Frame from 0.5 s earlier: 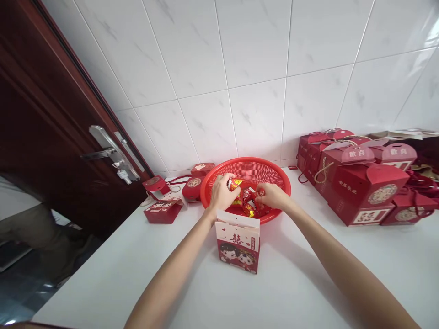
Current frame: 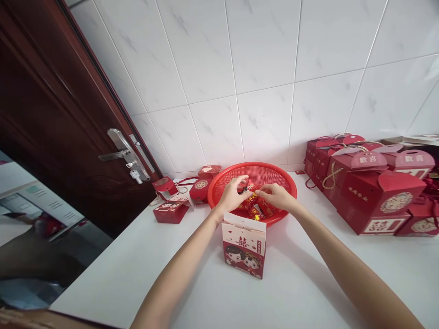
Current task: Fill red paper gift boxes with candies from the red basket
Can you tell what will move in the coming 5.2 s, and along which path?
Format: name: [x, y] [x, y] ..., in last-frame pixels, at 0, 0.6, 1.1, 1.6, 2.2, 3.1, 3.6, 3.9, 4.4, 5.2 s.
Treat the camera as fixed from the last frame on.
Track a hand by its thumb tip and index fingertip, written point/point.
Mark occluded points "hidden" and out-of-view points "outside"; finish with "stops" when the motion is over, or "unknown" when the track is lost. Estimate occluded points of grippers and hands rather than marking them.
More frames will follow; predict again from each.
red and cream gift box with cartoon couple: [244, 248] [244, 248] [244, 248] [244, 248] [244, 248] [244, 248] [244, 248] [244, 248] [244, 248] [267, 239]
bunch of red and gold wrapped candies: [250, 190] [265, 179] [272, 181] [272, 183] [269, 183] [266, 179] [270, 180] [269, 182] [289, 175] [297, 187]
red and white candy packet: hidden [253, 195] [248, 189] [247, 186] [247, 183] [249, 185] [246, 183] [247, 186] [262, 177] [267, 195]
left hand: [250, 193]/[249, 177] [252, 195]/[255, 191] [240, 194]/[245, 189] [240, 186]/[249, 179] [253, 180]/[255, 173] [247, 183]/[247, 176] [244, 183]/[242, 175] [246, 183]/[244, 180] [236, 222]/[245, 222] [262, 232]/[266, 213]
right hand: [254, 191]/[260, 200] [266, 174]/[272, 178] [268, 170]/[270, 173] [269, 174]/[272, 175] [263, 181]/[266, 178] [257, 184]/[258, 178] [256, 185]/[262, 176] [254, 186]/[257, 182] [275, 176]/[278, 173] [278, 196]/[278, 190]

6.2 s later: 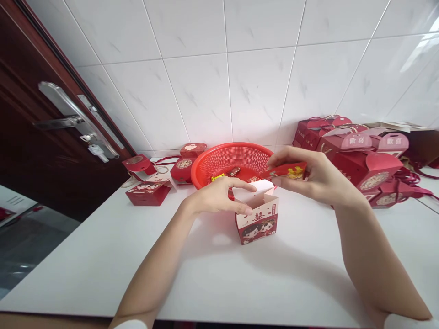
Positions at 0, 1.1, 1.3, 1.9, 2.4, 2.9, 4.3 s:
red and cream gift box with cartoon couple: [257, 219] [259, 222] [259, 222] [259, 224] [258, 223] [259, 220] [254, 202]
bunch of red and gold wrapped candies: [288, 172] [256, 191] [257, 198] [261, 204] hidden hidden hidden
left hand: [253, 215]/[256, 191] [258, 219]/[260, 192] [258, 222]/[259, 187] [256, 223]/[257, 185] [256, 218]/[260, 188] [253, 210]/[264, 191] [244, 174]/[240, 157]
right hand: [273, 179]/[270, 169] [260, 195]/[254, 192] [263, 200]/[256, 203] [261, 209]/[248, 206] [253, 217]/[263, 228] [262, 208]/[253, 210] [270, 162]/[255, 171]

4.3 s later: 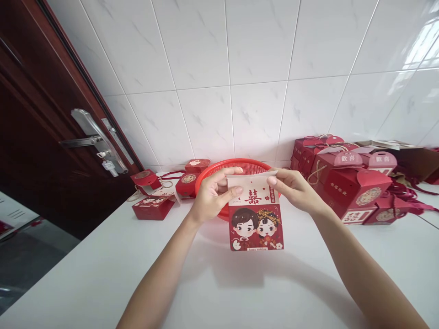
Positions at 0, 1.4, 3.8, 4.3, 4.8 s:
left hand: [246, 189]/[242, 173] [240, 183]/[236, 191] [261, 211]/[263, 206] [244, 194]/[248, 191] [178, 196]/[178, 181]
right hand: [268, 178]/[256, 186] [270, 172]/[274, 183] unknown

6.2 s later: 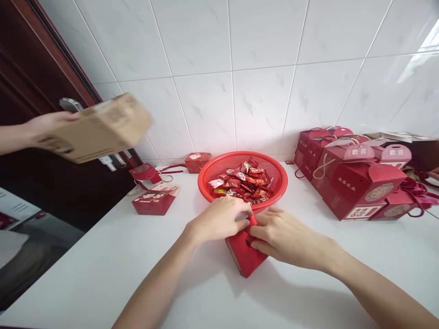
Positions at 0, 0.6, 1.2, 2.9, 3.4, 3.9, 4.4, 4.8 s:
red gift box with rounded flaps and gold emblem: [247, 249] [253, 257] [254, 254] [277, 259] [258, 249] [255, 240] stops
left hand: [243, 220]/[251, 224] [249, 222]/[248, 234] [227, 269]/[234, 238] [260, 288]/[251, 258] [233, 255]/[229, 245] [232, 202]/[234, 200] unknown
right hand: [253, 239]/[263, 246] [263, 243]/[266, 244] [272, 222]/[276, 225] [307, 276]/[285, 239] [280, 266]/[259, 226] [270, 202]/[267, 201] [250, 172]/[252, 174] [251, 172]/[253, 175]

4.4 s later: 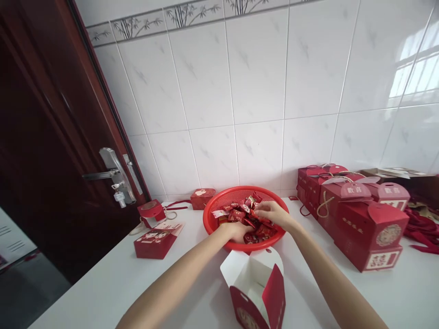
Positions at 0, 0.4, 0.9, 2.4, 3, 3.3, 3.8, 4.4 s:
right hand: [253, 208]/[256, 209] [254, 207]/[257, 210] [254, 201]/[256, 207] [255, 209]/[256, 209] [257, 212]/[257, 205] [262, 208]/[260, 199] [262, 205]/[264, 199] [263, 204]/[265, 200]

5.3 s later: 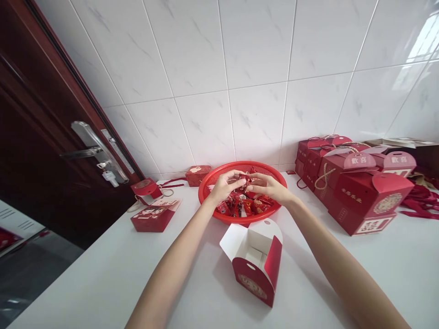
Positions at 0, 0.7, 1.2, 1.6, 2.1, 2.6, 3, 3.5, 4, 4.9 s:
red gift box with rounded flaps and gold emblem: [254, 262] [254, 262] [254, 262] [254, 262] [254, 262] [254, 264] [253, 265] [253, 270] [263, 275] [270, 279]
bunch of red wrapped candies: [251, 183] [266, 173] [268, 172] [262, 177] [257, 178] [255, 214] [246, 241] [256, 279] [256, 279] hidden
small orange-red wrapped candy: hidden [253, 188] [252, 182] [244, 183] [246, 228] [242, 264] [242, 264] [242, 264] [242, 264] hidden
left hand: [247, 181]/[246, 176] [254, 195]/[259, 191] [246, 194]/[255, 186] [245, 189]/[242, 179] [243, 229]/[251, 212] unknown
right hand: [246, 189]/[244, 179] [265, 167]/[269, 169] [266, 168]/[269, 167] [258, 173]/[260, 172] [255, 179]/[254, 172] [252, 229]/[246, 220] [251, 244]/[239, 252] [273, 260]/[248, 245] [291, 288]/[277, 257] [289, 263]/[283, 257]

